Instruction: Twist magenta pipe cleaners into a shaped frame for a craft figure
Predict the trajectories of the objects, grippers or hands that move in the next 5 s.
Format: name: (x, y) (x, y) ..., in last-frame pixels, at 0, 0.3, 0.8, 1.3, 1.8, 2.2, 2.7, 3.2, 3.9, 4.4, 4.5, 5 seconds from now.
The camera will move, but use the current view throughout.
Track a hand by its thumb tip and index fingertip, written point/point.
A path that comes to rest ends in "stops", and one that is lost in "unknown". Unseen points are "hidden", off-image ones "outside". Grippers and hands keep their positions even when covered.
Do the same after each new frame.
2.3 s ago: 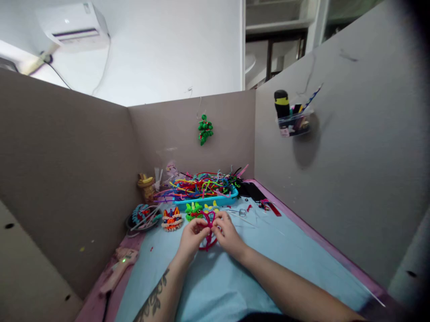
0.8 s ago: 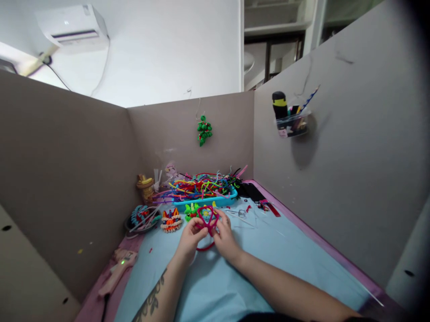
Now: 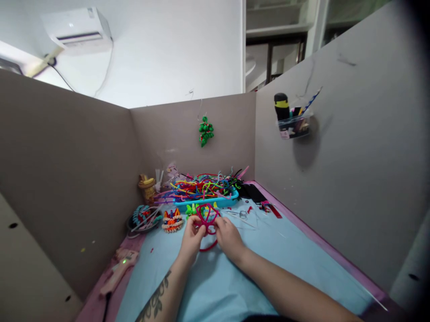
left hand: (207, 225)/(201, 222) (206, 224)/(201, 222) (205, 223)/(200, 218) (205, 223)/(200, 219) (206, 226)/(202, 222) (202, 221)/(198, 218) (210, 227)/(203, 225) (211, 230)/(204, 224) (202, 221)/(199, 222) (211, 227)/(210, 228) (213, 228)/(212, 229) (212, 229)/(209, 236)
right hand: (219, 227)/(213, 227) (219, 226)/(212, 223) (213, 228)/(209, 226) (215, 230)/(206, 227) (213, 231)/(210, 237) (211, 231)/(214, 214) (216, 226)/(214, 229) (216, 224)/(215, 219) (218, 216)/(217, 221) (212, 223)/(211, 224) (212, 224)/(210, 225) (220, 215)/(218, 210)

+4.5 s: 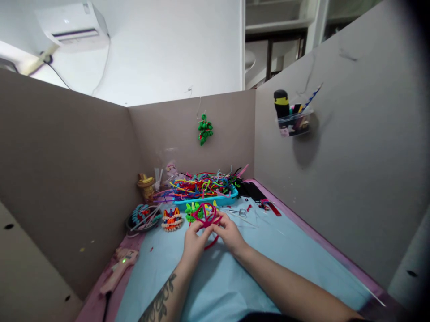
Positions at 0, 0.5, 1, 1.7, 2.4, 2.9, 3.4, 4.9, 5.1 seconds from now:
left hand: (212, 227)/(211, 227) (211, 228)/(209, 235) (207, 226)/(202, 233) (206, 222)/(204, 233) (210, 227)/(208, 234) (209, 226)/(209, 233) (210, 227)/(210, 234) (215, 235)/(211, 233) (211, 227)/(208, 232)
right hand: (211, 223)/(209, 223) (219, 214)/(217, 209) (220, 216)/(220, 217) (214, 225)/(212, 227) (216, 223)/(216, 219) (214, 225)/(213, 229) (214, 224)/(212, 222) (216, 225)/(216, 229) (216, 226)/(215, 229)

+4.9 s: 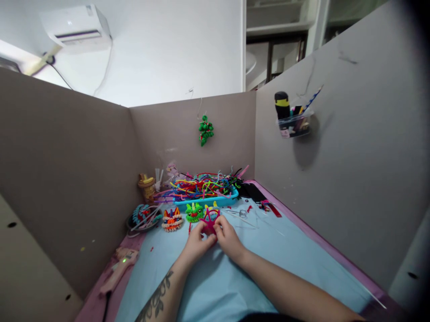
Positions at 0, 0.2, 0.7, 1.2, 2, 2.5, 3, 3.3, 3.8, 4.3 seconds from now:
left hand: (216, 236)/(211, 233) (212, 227)/(209, 232) (210, 226)/(208, 230) (209, 225)/(206, 229) (208, 224)/(204, 230) (209, 224)/(207, 229) (210, 226)/(208, 232) (211, 228)/(210, 232) (213, 230)/(212, 233) (205, 222)/(204, 221)
right hand: (217, 225)/(216, 229) (216, 226)/(216, 229) (215, 230)/(215, 226) (215, 230)/(213, 230) (213, 233)/(209, 229) (211, 227)/(211, 225) (212, 228)/(214, 231) (211, 229)/(214, 231) (214, 225)/(214, 225) (216, 220)/(218, 226)

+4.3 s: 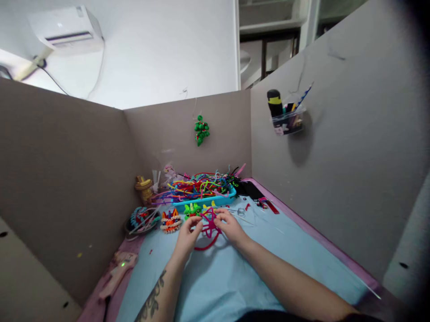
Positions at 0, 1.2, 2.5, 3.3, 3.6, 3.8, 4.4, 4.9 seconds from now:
magenta pipe cleaner frame: (209, 228) (209, 227) (205, 222) (201, 220) (202, 222) (203, 223) (206, 225) (206, 227)
left hand: (202, 223)/(202, 221) (209, 228)/(203, 226) (208, 226)/(208, 228) (208, 226)/(208, 230) (209, 226)/(208, 231) (204, 224)/(206, 226) (204, 226)/(203, 224) (206, 228)/(207, 233)

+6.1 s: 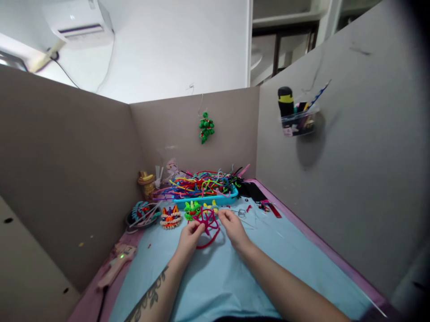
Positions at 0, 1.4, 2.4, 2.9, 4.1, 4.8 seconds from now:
left hand: (205, 225)/(203, 232) (207, 227)/(205, 234) (207, 227)/(205, 235) (206, 227)/(204, 234) (209, 232)/(211, 232) (208, 230)/(208, 231)
right hand: (219, 211)/(217, 215) (217, 216)/(216, 214) (213, 224)/(213, 220) (212, 226)/(208, 225) (212, 228)/(210, 230) (213, 229)/(207, 225)

